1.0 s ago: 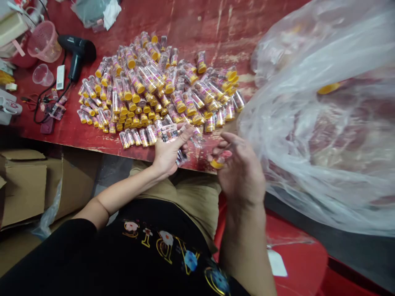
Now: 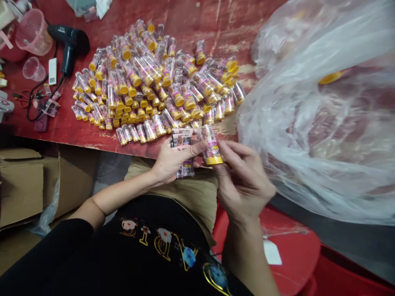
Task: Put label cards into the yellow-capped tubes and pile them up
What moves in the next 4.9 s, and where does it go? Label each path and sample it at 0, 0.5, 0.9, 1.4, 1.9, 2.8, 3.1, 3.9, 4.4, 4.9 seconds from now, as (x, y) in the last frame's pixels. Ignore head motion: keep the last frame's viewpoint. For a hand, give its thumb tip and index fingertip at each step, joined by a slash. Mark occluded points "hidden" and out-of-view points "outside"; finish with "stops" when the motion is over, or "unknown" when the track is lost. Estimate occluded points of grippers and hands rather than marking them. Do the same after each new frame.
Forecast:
stack of printed label cards: (183, 150) (177, 152) (161, 155) (156, 149) (170, 131) (176, 132) (174, 134) (174, 137) (177, 143) (181, 150)
clear yellow-capped tube: (210, 146) (203, 147) (179, 147) hidden hidden hidden hidden hidden hidden hidden
clear yellow-capped tube: hidden hidden hidden hidden (343, 107) (223, 146) (223, 144) (252, 153) (208, 149) (199, 141)
left hand: (219, 143)/(197, 141) (210, 150)/(194, 142) (183, 148)/(174, 134) (170, 136)/(164, 129) (191, 118)/(179, 123) (198, 121)/(186, 123) (194, 119)/(185, 123) (194, 116)/(184, 122) (201, 124)/(187, 124) (209, 144)/(192, 135)
right hand: (213, 163)/(225, 146) (210, 160)/(215, 151) (190, 156)/(188, 149) (311, 92)/(303, 93) (321, 109)/(310, 106) (195, 137)/(200, 135) (201, 129)/(201, 137) (254, 161)/(272, 146) (212, 167)/(224, 150) (205, 152)/(209, 147)

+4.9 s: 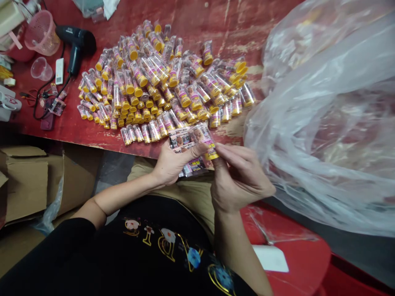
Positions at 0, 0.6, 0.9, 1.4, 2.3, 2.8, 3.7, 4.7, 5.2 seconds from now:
stack of printed label cards: (187, 150) (169, 152) (158, 141) (182, 138) (180, 135) (180, 140) (183, 143) (192, 150) (179, 147)
clear yellow-capped tube: (206, 141) (178, 109) hidden hidden hidden hidden hidden hidden hidden
clear yellow-capped tube: hidden hidden hidden hidden (235, 147) (268, 159) (221, 158) (213, 144) (196, 138)
left hand: (216, 145)/(198, 136) (177, 130)/(177, 131) (179, 130)/(170, 126) (212, 124)/(197, 124) (207, 124)/(187, 114) (204, 123)/(190, 120) (213, 124)/(195, 121) (223, 144)/(203, 140) (198, 137)/(189, 131)
right hand: (211, 153)/(216, 148) (186, 117)/(183, 114) (321, 88)/(315, 79) unknown

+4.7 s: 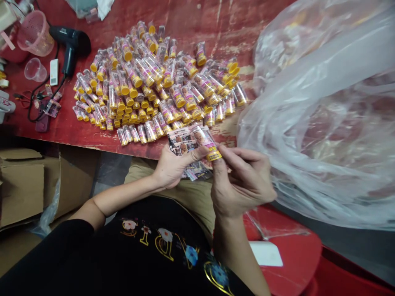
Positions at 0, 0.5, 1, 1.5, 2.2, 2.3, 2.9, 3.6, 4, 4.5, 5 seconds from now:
stack of printed label cards: (186, 150) (174, 148) (159, 147) (181, 148) (176, 139) (173, 139) (170, 137) (165, 130) (169, 133) (170, 132) (183, 142)
clear yellow-capped tube: (207, 144) (190, 139) hidden hidden hidden hidden hidden hidden hidden hidden hidden
clear yellow-capped tube: hidden hidden hidden hidden (218, 154) (214, 153) (225, 149) (224, 141) (246, 138) (224, 149) (213, 154)
left hand: (216, 145)/(198, 140) (192, 138)/(184, 131) (170, 130)/(166, 124) (204, 131)/(191, 140) (197, 124)/(186, 134) (191, 123)/(180, 130) (191, 124)/(180, 121) (192, 119)/(182, 124) (195, 121)/(184, 128) (200, 126)/(182, 121) (210, 133)/(201, 129)
right hand: (213, 157)/(220, 145) (199, 150)/(199, 140) (199, 108)/(197, 94) unknown

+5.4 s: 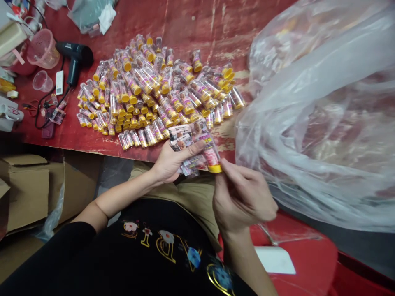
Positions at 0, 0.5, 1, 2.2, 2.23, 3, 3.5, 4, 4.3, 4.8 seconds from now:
stack of printed label cards: (185, 146) (190, 149) (174, 144) (163, 135) (163, 135) (167, 133) (174, 137) (182, 147) (175, 145) (151, 154)
clear yellow-capped tube: (209, 151) (213, 148) (218, 145) (231, 152) (232, 152) (221, 164) (222, 151) (209, 149) (198, 143) hidden
left hand: (214, 142)/(204, 140) (227, 153)/(208, 149) (195, 127)/(187, 131) (183, 115)/(177, 118) (183, 115)/(178, 118) (188, 114)/(183, 125) (202, 123)/(188, 134) (214, 143)/(210, 128) (201, 139)/(195, 122) (162, 142)/(158, 133)
right hand: (213, 170)/(224, 159) (213, 164)/(224, 149) (225, 155)/(230, 144) (237, 158)/(240, 150) (238, 159)/(243, 150) (230, 165)/(226, 156) (238, 167)/(245, 151) (211, 161)/(230, 150) (205, 155)/(211, 146) (191, 123)/(189, 119)

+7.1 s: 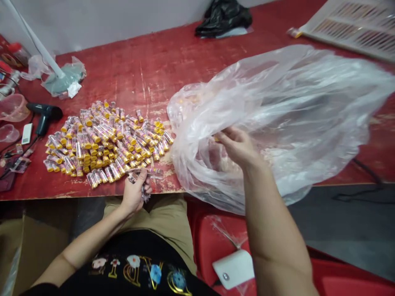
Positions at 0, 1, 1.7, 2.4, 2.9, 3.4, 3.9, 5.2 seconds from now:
stack of printed label cards: (139, 183) (140, 184) (143, 186) (138, 182) (127, 178) (139, 176) (131, 180) (132, 178)
clear yellow-capped tube: (221, 136) (170, 187) (158, 184) (156, 165) hidden hidden hidden hidden
clear yellow-capped tube: hidden hidden hidden hidden hidden (225, 149) (168, 179) (164, 187)
single printed label card: (154, 173) (157, 182) (154, 180) (154, 164) hidden hidden hidden hidden
left hand: (151, 169)/(146, 176) (153, 178)/(151, 180) (160, 188)/(158, 190) (149, 175)/(150, 176) (139, 169)/(140, 169) (144, 161)/(153, 171) (142, 171)/(142, 173) (144, 169)/(141, 173)
right hand: (215, 132)/(214, 132) (175, 195)/(168, 182) (165, 193)/(165, 187) (163, 167)/(164, 163) (205, 125)/(205, 129) (192, 151)/(197, 153) (153, 175)/(156, 173) (161, 188)/(161, 182)

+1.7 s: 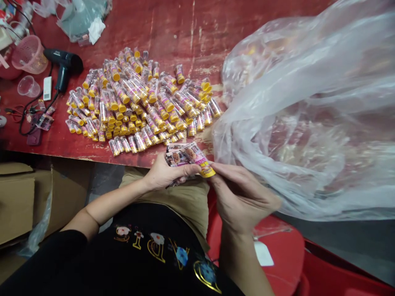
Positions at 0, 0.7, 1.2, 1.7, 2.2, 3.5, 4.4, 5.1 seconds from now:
stack of printed label cards: (177, 160) (169, 155) (156, 149) (172, 148) (162, 151) (163, 149) (168, 157) (165, 156)
clear yellow-capped tube: (200, 160) (196, 137) hidden hidden hidden hidden hidden hidden
clear yellow-capped tube: hidden hidden hidden (330, 124) (212, 157) (204, 165) (210, 167) (204, 169)
single printed label card: (195, 155) (194, 135) hidden hidden hidden hidden hidden hidden
left hand: (206, 166)/(193, 168) (191, 147)/(184, 150) (176, 139)/(172, 140) (186, 129)/(190, 143) (182, 141)/(175, 145) (186, 140)/(174, 144) (187, 145)/(180, 149) (183, 140)/(175, 152)
right hand: (207, 172)/(211, 165) (207, 140)/(209, 136) (290, 84)/(286, 92) (257, 123)/(263, 126) (191, 148)/(193, 147) (200, 166)/(201, 158) (193, 157)/(192, 160) (196, 170)/(204, 162)

